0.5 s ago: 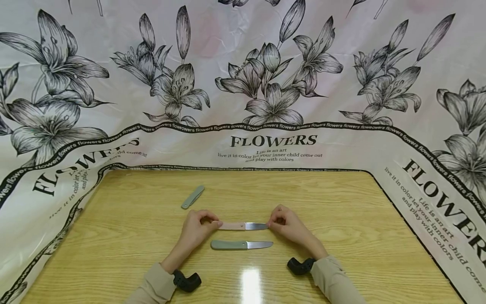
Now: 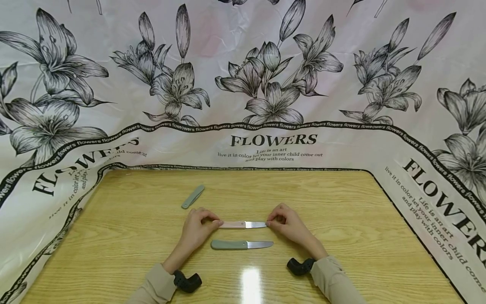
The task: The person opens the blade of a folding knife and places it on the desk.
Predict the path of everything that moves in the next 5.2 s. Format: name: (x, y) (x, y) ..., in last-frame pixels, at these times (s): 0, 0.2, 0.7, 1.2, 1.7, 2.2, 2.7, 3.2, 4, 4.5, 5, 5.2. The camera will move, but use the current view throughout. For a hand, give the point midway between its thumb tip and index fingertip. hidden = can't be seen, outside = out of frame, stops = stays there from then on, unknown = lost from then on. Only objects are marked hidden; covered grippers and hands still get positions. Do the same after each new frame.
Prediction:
green folding knife: (193, 197) (193, 197) (193, 197) (193, 197) (193, 197) (193, 197) (193, 197) (193, 197) (200, 204) (201, 200) (210, 198) (214, 198)
left hand: (226, 220) (226, 221) (225, 220) (223, 215) (208, 205) (194, 198) (189, 197) (193, 201) (198, 202) (196, 198) (201, 192) (206, 192)
right hand: (271, 222) (271, 222) (271, 222) (272, 218) (271, 213) (259, 200) (239, 190) (219, 190) (217, 200) (218, 199) (226, 197) (231, 199)

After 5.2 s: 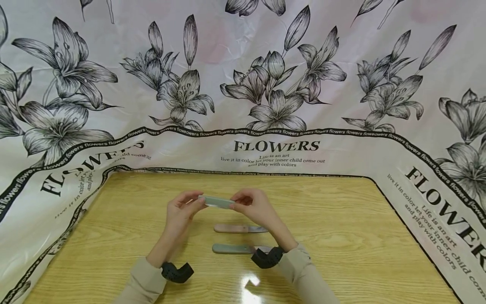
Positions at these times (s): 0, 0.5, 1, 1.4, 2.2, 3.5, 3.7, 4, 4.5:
green folding knife: (217, 202) (228, 209) (239, 212) (245, 222) (237, 239) (235, 232) (235, 231) (235, 232) (236, 236)
left hand: (208, 195) (217, 199) (228, 211) (240, 227) (242, 229) (234, 219) (234, 220) (236, 221) (234, 215)
right hand: (234, 203) (245, 211) (255, 205) (254, 203) (237, 218) (244, 217) (248, 210) (243, 214) (249, 211)

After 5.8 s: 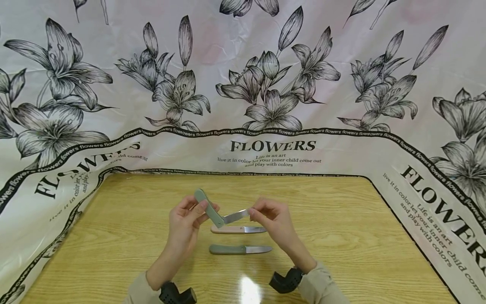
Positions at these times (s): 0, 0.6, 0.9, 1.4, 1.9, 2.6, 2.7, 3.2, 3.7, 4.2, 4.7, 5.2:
green folding knife: (219, 221) (233, 221) (231, 215) (227, 207) (227, 206) (237, 209) (238, 210) (239, 214) stops
left hand: (211, 200) (218, 207) (214, 205) (207, 202) (206, 202) (218, 205) (220, 206) (223, 211) stops
right hand: (254, 214) (263, 205) (264, 205) (262, 209) (262, 210) (268, 208) (269, 209) (269, 214) stops

